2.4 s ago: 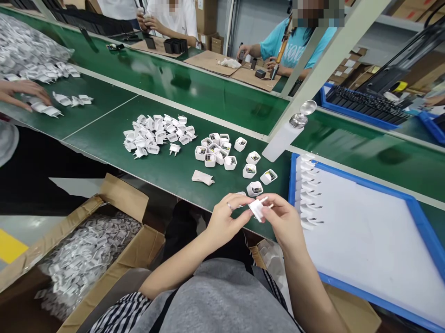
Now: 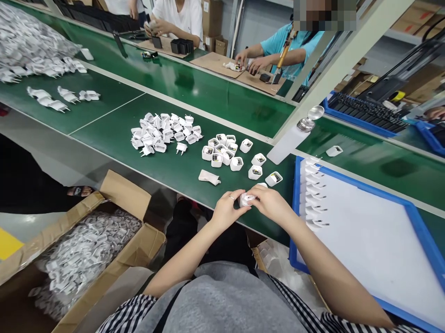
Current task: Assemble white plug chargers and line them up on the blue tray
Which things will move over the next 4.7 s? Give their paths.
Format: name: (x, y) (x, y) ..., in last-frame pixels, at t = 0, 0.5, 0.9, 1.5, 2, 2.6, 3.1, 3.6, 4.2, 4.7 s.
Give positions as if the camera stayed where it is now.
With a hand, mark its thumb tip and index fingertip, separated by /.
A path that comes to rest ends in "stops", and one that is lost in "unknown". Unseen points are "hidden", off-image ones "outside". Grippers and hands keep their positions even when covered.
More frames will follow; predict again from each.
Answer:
white two-pin plug cap: (246, 199) (249, 197) (247, 200) (249, 201) (250, 200) (244, 201) (244, 201) (264, 232) (278, 256) (274, 254)
white charger housing: (243, 202) (247, 200) (247, 204) (248, 205) (248, 205) (242, 204) (242, 204) (259, 220) (278, 235) (280, 232)
white charger housing: (334, 151) (334, 151) (366, 154) (334, 184) (295, 222) (264, 207) stops
left hand: (247, 206)/(244, 192) (250, 207)/(247, 193) (251, 203)/(253, 195) (251, 206)/(256, 195) (256, 208)/(253, 190) (247, 211)/(246, 197) (246, 210)/(246, 196) (256, 225)/(263, 214) (271, 243)/(286, 245) (273, 265)/(283, 221)
right hand: (250, 198)/(245, 199) (252, 201)/(244, 197) (354, 156)/(364, 151) unknown

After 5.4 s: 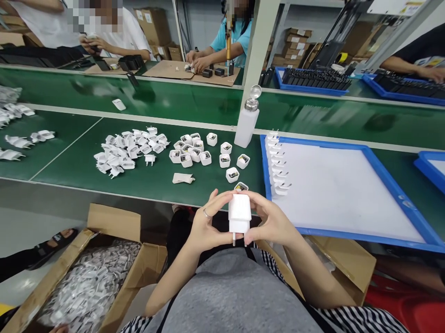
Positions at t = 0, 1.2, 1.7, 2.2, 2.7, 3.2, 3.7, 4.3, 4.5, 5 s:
white two-pin plug cap: (239, 227) (288, 204) (284, 202) (282, 199) stops
white charger housing: (239, 207) (282, 206) (280, 203) (274, 198) stops
white charger housing: (241, 187) (241, 187) (241, 187) (241, 187) (241, 187) (241, 187) (232, 196) stops
white two-pin plug cap: (150, 159) (150, 159) (150, 159) (151, 159) (211, 187) (248, 192) (250, 188) (240, 189) (237, 190) (236, 191)
left hand: (242, 234)/(234, 195) (234, 197)/(229, 183) (237, 196)/(234, 180) (154, 157)/(150, 157) (214, 195)/(207, 188) (228, 200)/(225, 186) (235, 201)/(233, 186) (235, 198)/(232, 187) (232, 197)/(232, 185) (231, 199)/(231, 185)
right hand: (242, 246)/(234, 193) (281, 207)/(282, 200) (280, 207)/(286, 199) (302, 192)/(303, 175) (228, 200)/(219, 185) (250, 194)/(243, 192) (246, 188)/(247, 179) (238, 190)/(235, 187) (235, 191)/(230, 188) (235, 191)/(230, 189)

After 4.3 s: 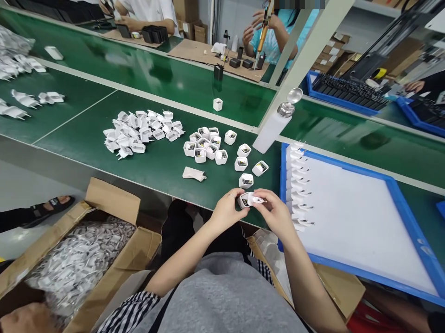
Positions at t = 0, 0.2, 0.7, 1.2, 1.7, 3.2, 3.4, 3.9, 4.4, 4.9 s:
white charger housing: (245, 200) (244, 200) (243, 201) (243, 202) (241, 202) (243, 206) (243, 206) (242, 205) (273, 238) (297, 239)
white two-pin plug cap: (254, 199) (250, 199) (247, 199) (247, 200) (244, 199) (246, 202) (247, 201) (245, 201) (284, 242) (308, 242)
white charger housing: (218, 105) (218, 105) (218, 105) (218, 105) (218, 105) hidden (296, 122) (269, 188) (260, 186) (260, 186)
left hand: (248, 207)/(246, 194) (245, 206)/(247, 192) (243, 207)/(246, 192) (243, 207)/(246, 194) (248, 207)/(247, 193) (248, 207)/(252, 201) (249, 206)/(252, 201) (245, 210)/(245, 195) (282, 245)/(281, 224) (268, 226)/(270, 218)

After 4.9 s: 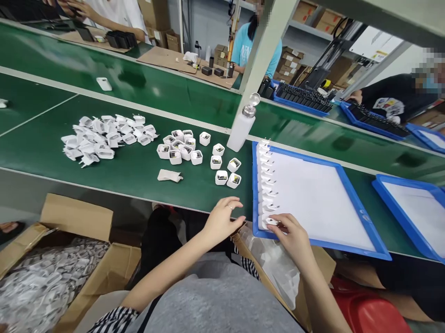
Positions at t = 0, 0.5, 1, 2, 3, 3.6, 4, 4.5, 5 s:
white charger housing: (221, 177) (221, 177) (221, 177) (221, 177) (221, 177) (222, 178) (218, 194) (217, 203) (214, 203)
white two-pin plug cap: hidden (85, 157) (117, 150) (175, 250) (185, 238) (271, 211) (257, 199) (233, 192) (217, 200)
left hand: (242, 215)/(243, 208) (98, 158)/(83, 150) (121, 156)/(113, 150) (175, 246)/(173, 242) (189, 251)/(186, 230) (228, 188)/(218, 169) (223, 199)/(220, 188) (222, 212)/(219, 193) (219, 209)/(219, 193)

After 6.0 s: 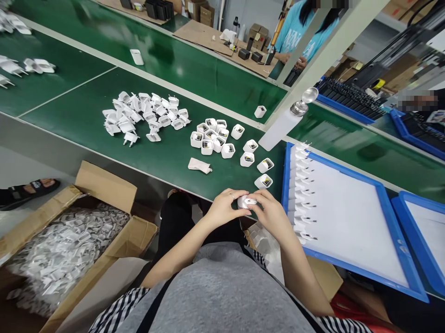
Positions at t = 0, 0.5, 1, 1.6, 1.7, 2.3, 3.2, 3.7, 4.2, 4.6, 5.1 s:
white charger housing: (243, 203) (244, 204) (244, 203) (243, 204) (243, 204) (242, 204) (247, 200) (245, 190) (245, 192) (242, 194) (242, 194)
white two-pin plug cap: (249, 201) (249, 202) (250, 201) (247, 203) (247, 203) (246, 203) (249, 196) (247, 187) (247, 188) (245, 191) (244, 191)
white charger housing: (260, 112) (260, 112) (260, 112) (260, 112) (260, 112) (260, 112) (323, 139) (321, 135) (242, 173) stops
left hand: (250, 211)/(249, 194) (249, 209)/(251, 195) (250, 210)/(252, 195) (250, 214)/(250, 196) (250, 214)/(250, 198) (250, 213)/(249, 197) (253, 201)/(253, 193) (249, 196)/(245, 182) (246, 198)/(244, 183) (246, 199)/(246, 185) (245, 200)/(247, 188)
right hand: (251, 202)/(244, 201) (253, 201)/(244, 200) (251, 203)/(245, 199) (252, 208)/(252, 202) (253, 207)/(253, 204) (251, 209)/(251, 203) (319, 135)/(316, 133) (315, 139)/(317, 129) (245, 175)/(240, 167) (251, 193)/(251, 188) (250, 192)/(249, 189)

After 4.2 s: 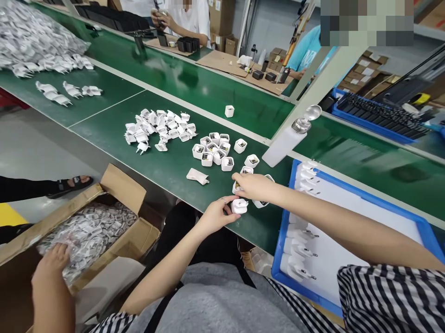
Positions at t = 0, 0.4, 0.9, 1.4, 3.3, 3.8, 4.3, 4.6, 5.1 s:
white charger housing: (238, 208) (235, 209) (235, 209) (234, 209) (239, 211) (238, 214) (234, 218) stops
white two-pin plug cap: (241, 203) (238, 206) (238, 206) (237, 205) (241, 207) (241, 210) (237, 217) (238, 216) (240, 214)
white charger housing: (229, 111) (229, 111) (229, 111) (229, 111) hidden (216, 182) (193, 199) stops
left hand: (238, 215)/(239, 198) (238, 215)/(241, 200) (238, 217)/(242, 203) (238, 216)/(242, 203) (249, 223)/(245, 201) (248, 227)/(243, 206) (242, 226)/(243, 208) (242, 225)/(243, 210) (237, 227)/(242, 211)
right hand: (239, 190)/(236, 181) (243, 210)/(245, 204) stops

